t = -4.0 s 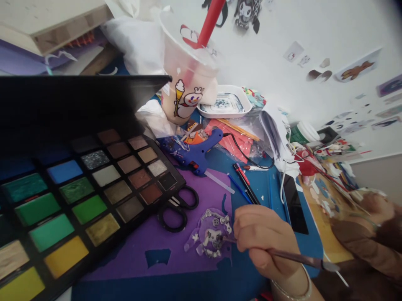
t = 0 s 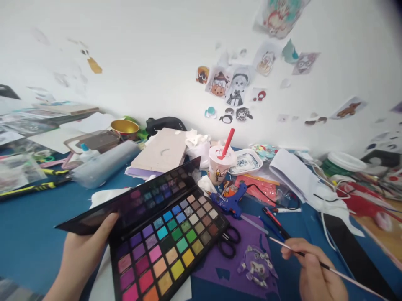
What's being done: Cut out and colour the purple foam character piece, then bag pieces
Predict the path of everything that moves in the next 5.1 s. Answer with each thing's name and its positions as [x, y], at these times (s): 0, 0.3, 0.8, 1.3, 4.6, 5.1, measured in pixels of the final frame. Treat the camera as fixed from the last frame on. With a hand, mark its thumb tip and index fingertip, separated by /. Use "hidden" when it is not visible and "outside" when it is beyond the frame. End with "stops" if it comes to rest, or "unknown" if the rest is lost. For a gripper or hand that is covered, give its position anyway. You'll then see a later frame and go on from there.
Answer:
thin pink makeup brush: [323, 266] [317, 260] [320, 273] [204, 265] [277, 272] [277, 274]
left hand: [115, 213]/[113, 210] [115, 201]/[118, 198] unknown
right hand: [305, 252]/[290, 250] [300, 243]/[283, 237] [309, 257]/[293, 250] [189, 263]/[184, 242] [250, 282]/[262, 242] [255, 275]/[260, 242]

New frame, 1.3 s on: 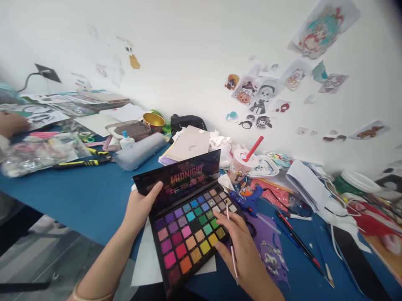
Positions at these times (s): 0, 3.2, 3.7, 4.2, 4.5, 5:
thin pink makeup brush: [232, 244] [291, 262] [290, 264] [304, 286] outside outside
purple foam character piece: [272, 258] [272, 258] [271, 256] [273, 269] [237, 278] [227, 273]
right hand: [219, 241]/[215, 224] [265, 268]/[278, 237] [269, 264]/[276, 236] [272, 280]/[284, 248] outside/[246, 278] outside

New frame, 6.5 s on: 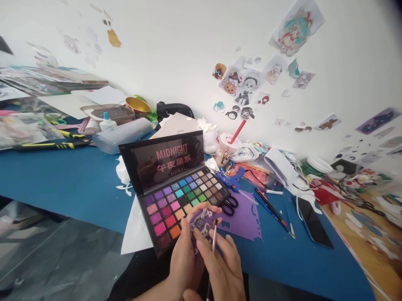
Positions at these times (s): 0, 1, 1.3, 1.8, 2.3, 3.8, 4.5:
thin pink makeup brush: [212, 255] [227, 264] [256, 241] [198, 214] [182, 216] [206, 257] [213, 255]
purple foam character piece: [203, 228] [206, 232] [210, 245] hidden hidden [166, 263] [167, 260]
left hand: [188, 212]/[206, 208] [195, 206]/[217, 207] [206, 221]/[222, 220] unknown
right hand: [197, 300]/[198, 244] [210, 283]/[202, 265] [238, 232]/[230, 217] [188, 212]/[181, 200] [177, 211]/[168, 201] [192, 273]/[182, 250] [202, 273]/[189, 250]

